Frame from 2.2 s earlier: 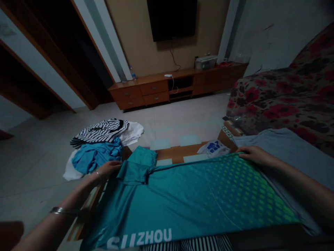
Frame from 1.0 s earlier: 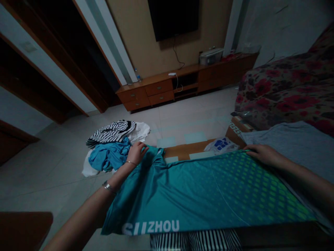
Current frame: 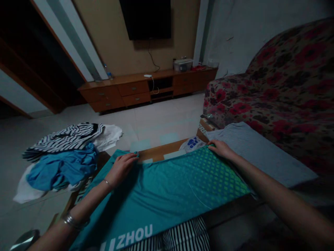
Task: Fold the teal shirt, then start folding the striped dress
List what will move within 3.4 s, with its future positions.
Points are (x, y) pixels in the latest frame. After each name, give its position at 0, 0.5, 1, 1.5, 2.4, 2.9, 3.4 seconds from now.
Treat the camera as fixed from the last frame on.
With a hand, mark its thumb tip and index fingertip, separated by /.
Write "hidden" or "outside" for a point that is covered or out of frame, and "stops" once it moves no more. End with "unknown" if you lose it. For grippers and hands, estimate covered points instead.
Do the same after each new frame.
teal Suzhou shirt: (159, 195) (160, 194) (158, 194) (153, 197) (147, 221) (148, 217) (154, 221)
left hand: (132, 163)/(138, 160) (139, 166)/(139, 167) (146, 186)/(142, 170) (132, 207)/(128, 187) outside (82, 232)/(82, 217) (100, 234)/(89, 217)
right hand: (209, 147)/(208, 145) (209, 145)/(208, 143) (201, 153)/(200, 147) (206, 163)/(205, 153) (172, 193)/(170, 180) (167, 194)/(165, 181) (174, 202)/(171, 188)

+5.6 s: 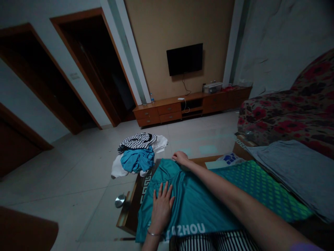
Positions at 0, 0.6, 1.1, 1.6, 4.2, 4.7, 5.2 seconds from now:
teal Suzhou shirt: (206, 206) (210, 203) (206, 205) (207, 204) (209, 204) (208, 208) (211, 190)
left hand: (172, 198)/(173, 186) (175, 206)/(175, 192) (173, 205)/(173, 191) (173, 205)/(173, 192) (173, 205)/(173, 191) (174, 204)/(174, 190) (174, 206)/(175, 194)
right hand: (172, 159)/(173, 157) (187, 200)/(180, 200) (176, 167)/(177, 165) (172, 165)/(171, 164) (178, 159)/(180, 157) (165, 172)/(164, 170) (174, 201)/(168, 201)

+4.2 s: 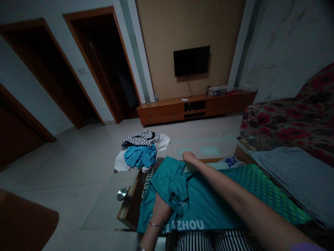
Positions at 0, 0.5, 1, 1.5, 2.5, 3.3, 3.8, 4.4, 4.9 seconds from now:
teal Suzhou shirt: (209, 202) (207, 205) (211, 188) (211, 188) (210, 199) (210, 203) (201, 201) (198, 197) (206, 197)
left hand: (173, 200)/(174, 187) (175, 200)/(175, 186) (175, 201)/(176, 190) (174, 203)/(176, 192) (172, 201)/(175, 195) (173, 197)/(176, 191) (168, 197)/(166, 185) (167, 198)/(165, 183) (173, 189)/(172, 177)
right hand: (180, 157)/(182, 155) (167, 169)/(166, 167) (175, 196)/(169, 195) (184, 203)/(176, 192) (173, 212)/(173, 212) (172, 215)/(167, 203) (167, 161)/(163, 161) (171, 152)/(170, 152) (180, 161)/(180, 160)

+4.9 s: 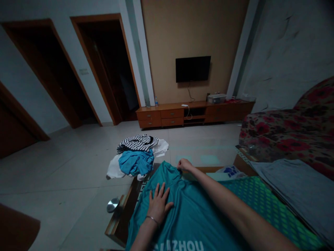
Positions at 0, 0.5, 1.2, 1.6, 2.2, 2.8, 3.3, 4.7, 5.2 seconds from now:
teal Suzhou shirt: (206, 213) (208, 216) (203, 213) (204, 214) (199, 210) (205, 210) (201, 213) (195, 215) (207, 224)
left hand: (170, 202)/(170, 188) (178, 203)/(179, 188) (182, 207)/(183, 190) (165, 196)/(163, 184) (156, 203)/(156, 191) (168, 201)/(168, 188) (176, 207)/(174, 192) (176, 214)/(174, 198) (155, 229)/(156, 216)
right hand: (179, 169)/(179, 168) (179, 169)/(179, 169) (180, 169)/(180, 168) (175, 179)/(174, 173) (241, 189)/(238, 182) (246, 195)/(242, 184) (240, 180)/(238, 175) (163, 184)/(156, 179) (196, 208)/(191, 208)

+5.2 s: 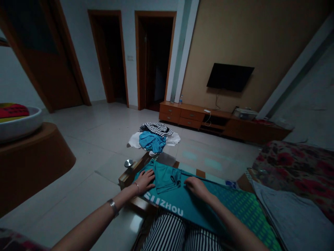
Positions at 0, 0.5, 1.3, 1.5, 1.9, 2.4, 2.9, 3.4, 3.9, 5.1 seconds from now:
teal Suzhou shirt: (192, 199) (194, 200) (203, 195) (205, 197) (203, 198) (205, 198) stops
left hand: (154, 185)/(157, 179) (159, 170)/(159, 164) (151, 162)/(150, 159) (151, 162)/(150, 159) (156, 174)/(156, 164) (155, 175)/(157, 170) (156, 166)/(153, 159) (161, 175)/(161, 168) (167, 184)/(167, 181) (152, 164)/(156, 160)
right hand: (188, 186)/(184, 185) (184, 173)/(179, 173) (187, 170)/(185, 169) (184, 169)/(185, 169) (182, 176)/(181, 169) (184, 178)/(182, 175) (182, 179)/(183, 173) (183, 178)/(182, 173) (183, 178)/(182, 172) (182, 172)/(180, 168)

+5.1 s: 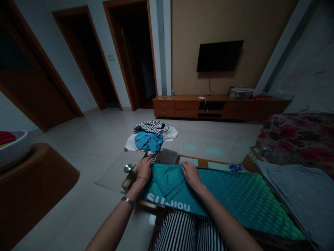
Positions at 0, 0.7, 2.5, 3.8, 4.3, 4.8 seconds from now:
teal Suzhou shirt: (210, 191) (201, 189) (245, 190) (233, 197) (181, 179) (172, 186)
left hand: (151, 165)/(154, 161) (157, 170)/(158, 162) (263, 171)/(259, 164) (256, 127)/(253, 135) (172, 144)/(178, 140) (155, 156)/(156, 153)
right hand: (182, 168)/(179, 164) (200, 187)/(199, 176) (294, 212)/(286, 204) (303, 200)/(289, 186) (167, 186)/(165, 178) (146, 193)/(146, 182)

